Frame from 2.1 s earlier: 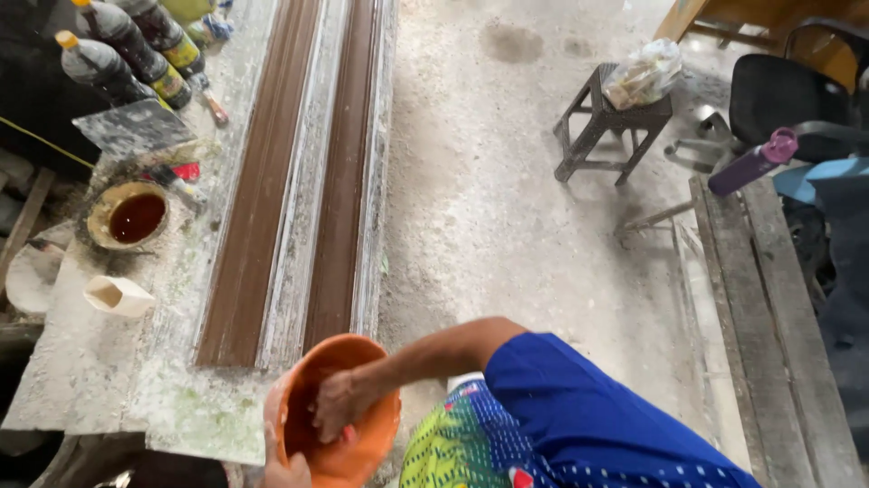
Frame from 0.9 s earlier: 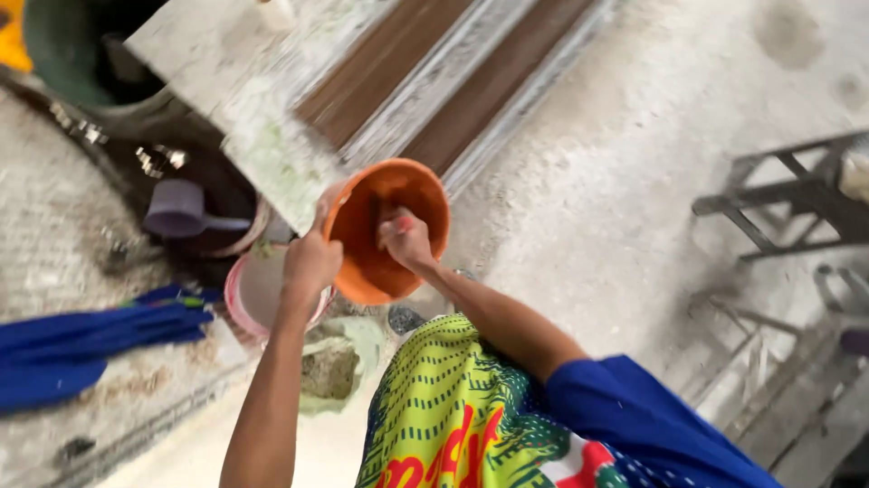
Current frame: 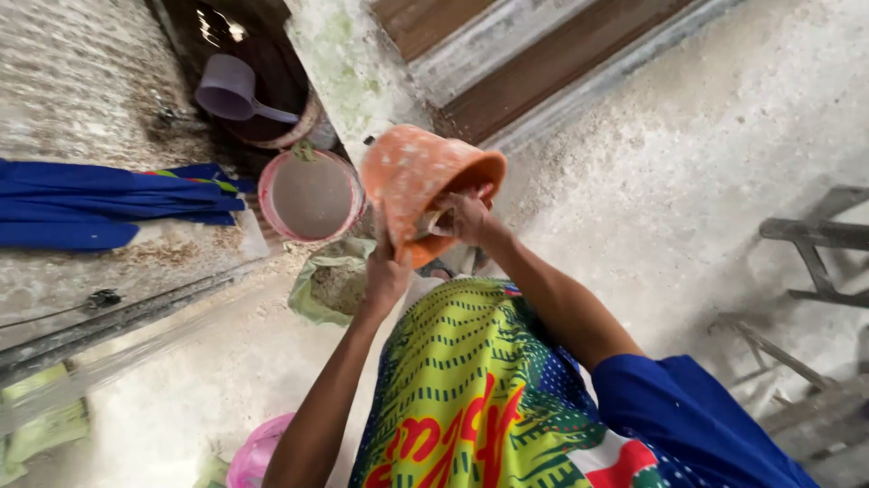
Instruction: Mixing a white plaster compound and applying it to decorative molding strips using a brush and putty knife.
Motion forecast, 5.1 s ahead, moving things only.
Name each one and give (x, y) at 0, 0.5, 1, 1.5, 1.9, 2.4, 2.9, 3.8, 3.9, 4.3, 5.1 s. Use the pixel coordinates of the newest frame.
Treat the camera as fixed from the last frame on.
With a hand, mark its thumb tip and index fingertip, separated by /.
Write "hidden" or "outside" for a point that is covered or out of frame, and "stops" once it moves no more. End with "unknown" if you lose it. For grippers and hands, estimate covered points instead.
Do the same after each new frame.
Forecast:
orange plastic bucket: (428, 190) (422, 186) (420, 181) (404, 191) (401, 179) (406, 162) (407, 174) (393, 141) (400, 155) (387, 175) (397, 175)
wide paintbrush with red-tipped handle: (443, 217) (450, 218) (494, 183) (424, 209) (432, 221) (452, 215) (431, 168) (430, 214) (444, 210) (402, 183) (454, 175)
left hand: (415, 240)/(379, 202) (400, 242)/(368, 212) (413, 237)/(378, 202) (392, 255)/(357, 215) (393, 243)/(354, 205) (375, 215)/(344, 180) (388, 218)/(356, 186) (368, 198)/(334, 180) (366, 191)/(335, 176) (370, 202)/(334, 173) (379, 227)/(344, 206)
right hand: (437, 200)/(439, 201) (454, 202)/(453, 198) (485, 196)/(486, 187) (409, 196)/(414, 200) (438, 209)/(434, 213) (457, 215)/(455, 215) (416, 164)/(423, 163) (462, 198)/(469, 196) (439, 203)/(445, 203) (403, 192)/(414, 189) (444, 192)/(448, 196)

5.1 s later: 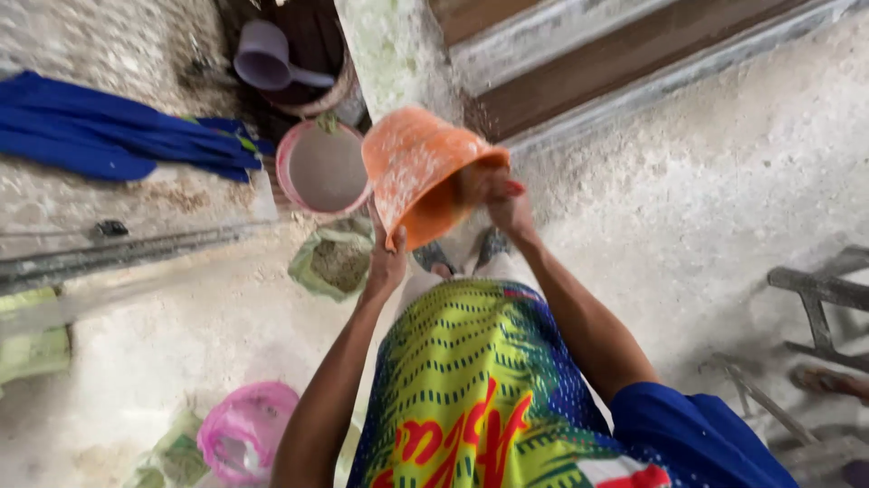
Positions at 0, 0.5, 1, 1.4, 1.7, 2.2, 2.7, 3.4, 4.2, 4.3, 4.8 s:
orange plastic bucket: (429, 175) (429, 167) (420, 173) (429, 163) (432, 169) (421, 185) (417, 179) (402, 137) (393, 156) (399, 148) (432, 153)
wide paintbrush with red-tipped handle: (483, 183) (503, 189) (428, 202) (443, 219) (467, 228) (434, 206) (482, 180) (485, 219) (648, 26) outside outside
left hand: (406, 224)/(372, 199) (426, 229)/(376, 200) (408, 225)/(371, 200) (408, 225)/(376, 204) (405, 212)/(377, 199) (390, 223)/(370, 208) (396, 227)/(365, 205) (362, 162)/(362, 178) (315, 147)/(302, 150) (326, 142)/(315, 144) (370, 168)/(360, 173)
right hand: (471, 198)/(474, 203) (494, 201)/(491, 189) (434, 187)/(439, 190) (458, 208)/(451, 203) (487, 224)/(479, 213) (439, 216)/(450, 212) (461, 177)/(460, 169) (483, 225)/(488, 210) (667, 28)/(663, 28) outside outside

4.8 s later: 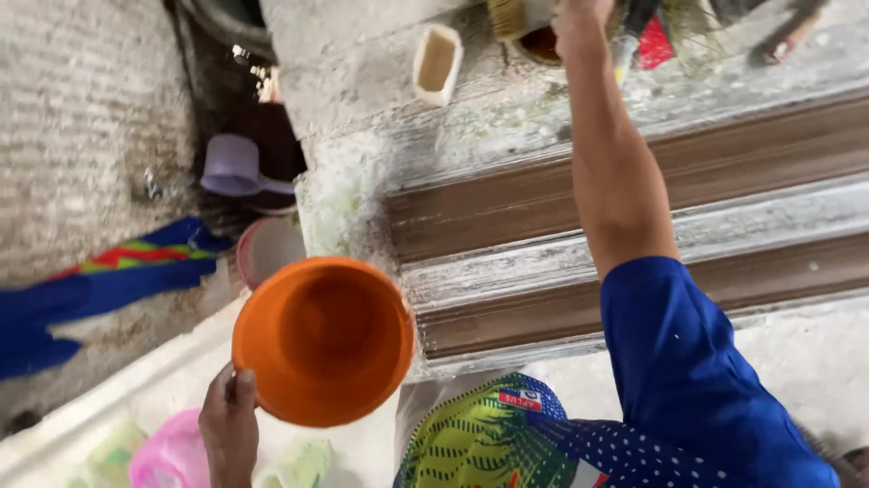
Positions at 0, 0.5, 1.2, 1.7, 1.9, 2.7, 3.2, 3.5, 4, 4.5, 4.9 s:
orange plastic bucket: (323, 342) (335, 367) (236, 440) (252, 413) (255, 393) (258, 366) (258, 366) (266, 360) (263, 316) (263, 327) (274, 336)
wide paintbrush with red-tipped handle: (532, 14) (488, 85) hidden hidden hidden hidden hidden hidden hidden hidden hidden
purple plastic water dipper: (234, 167) (234, 167) (234, 167) (234, 167) (224, 215) (232, 193) (243, 199) (223, 207) (211, 246) (241, 299) (229, 330)
left hand: (250, 379)/(246, 364) (289, 412)/(286, 395) outside/(233, 478) (227, 464)/(247, 445) (223, 436)/(242, 425) (221, 406)/(242, 398) (223, 407)/(242, 399) (232, 399)/(250, 395) (250, 355)/(252, 355) (260, 363)/(255, 360) (272, 376)/(267, 370)
right hand: outside (474, 245)/(478, 238) (289, 434)/(290, 414) (274, 279)/(277, 271) (294, 225)/(296, 215) (296, 211)/(296, 211) (290, 221)/(300, 220) (276, 214)/(288, 225) (272, 248)/(288, 260) (306, 297)/(316, 292) (295, 332)/(305, 320)

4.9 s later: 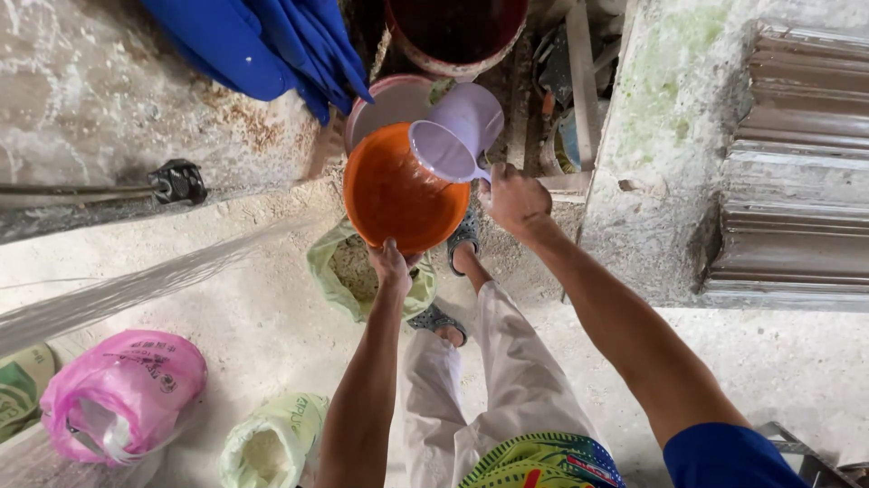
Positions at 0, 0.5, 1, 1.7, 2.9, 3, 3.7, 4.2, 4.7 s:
orange plastic bucket: (405, 187) (403, 205) (404, 211) (400, 227) (404, 215) (404, 211) (404, 200) (404, 206) (407, 207)
purple plastic water dipper: (455, 134) (445, 175) (470, 134) (467, 26) (450, 10) (449, 26) (457, 145) (458, 166) (488, 136)
left hand: (388, 239)/(369, 231) (388, 255)/(374, 246) (388, 260)/(377, 253) (381, 268)/(374, 263) (384, 258)/(378, 255) (383, 251)/(373, 249) (385, 248)/(372, 239) (386, 255)/(374, 247) (388, 256)/(376, 249)
right hand: (483, 187)/(504, 176) (471, 227)/(480, 226) (457, 194)/(470, 189) (491, 55)/(491, 40) (463, 33)/(465, 58) (469, 58)/(469, 78) (492, 189)/(510, 185) (477, 231)/(484, 223) (467, 201)/(477, 191)

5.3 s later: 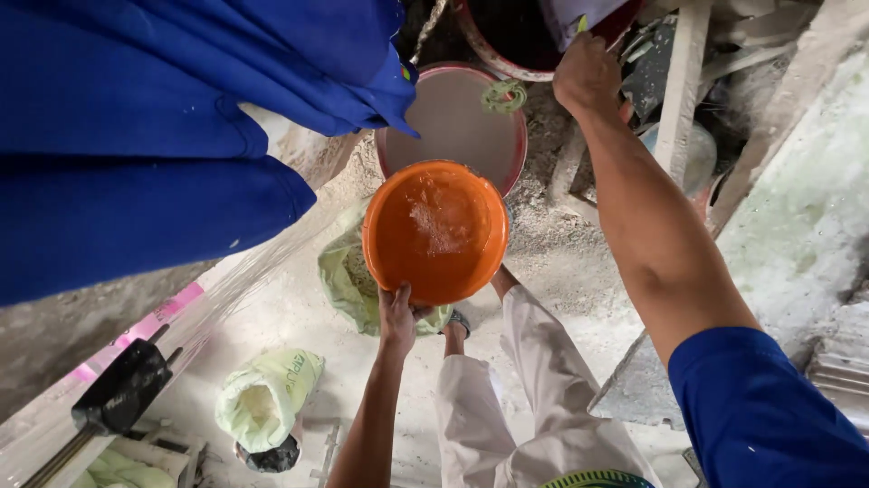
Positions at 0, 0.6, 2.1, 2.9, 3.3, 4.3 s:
orange plastic bucket: (434, 232) (439, 198) (428, 230) (470, 276) (502, 342) (471, 448)
purple plastic water dipper: (577, 16) (537, 90) (558, 29) outside stops
left hand: (406, 284)/(395, 266) (407, 270)/(398, 258) (401, 290)/(393, 278) (421, 371)/(423, 369) (477, 484)/(479, 481) outside
right hand: (572, 60)/(584, 39) (555, 168)/(567, 170) (533, 96)/(553, 82) (474, 286)/(490, 277) (499, 380)/(505, 366) outside

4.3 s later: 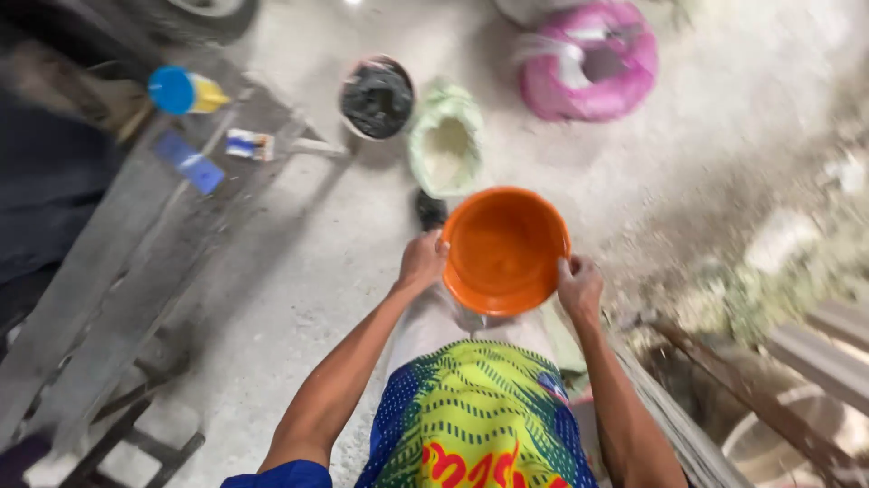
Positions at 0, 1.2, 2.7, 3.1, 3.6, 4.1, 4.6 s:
orange plastic bucket: (505, 251) (402, 162) outside stops
left hand: (445, 253)/(442, 247) (365, 167)/(361, 163) (604, 186)/(601, 177) (547, 57)/(572, 53) (782, 382)/(789, 365) outside outside
right hand: (563, 270)/(566, 281) (436, 168)/(442, 173) (610, 268)/(625, 281) (532, 349)/(517, 306) (455, 413)/(451, 402) outside outside

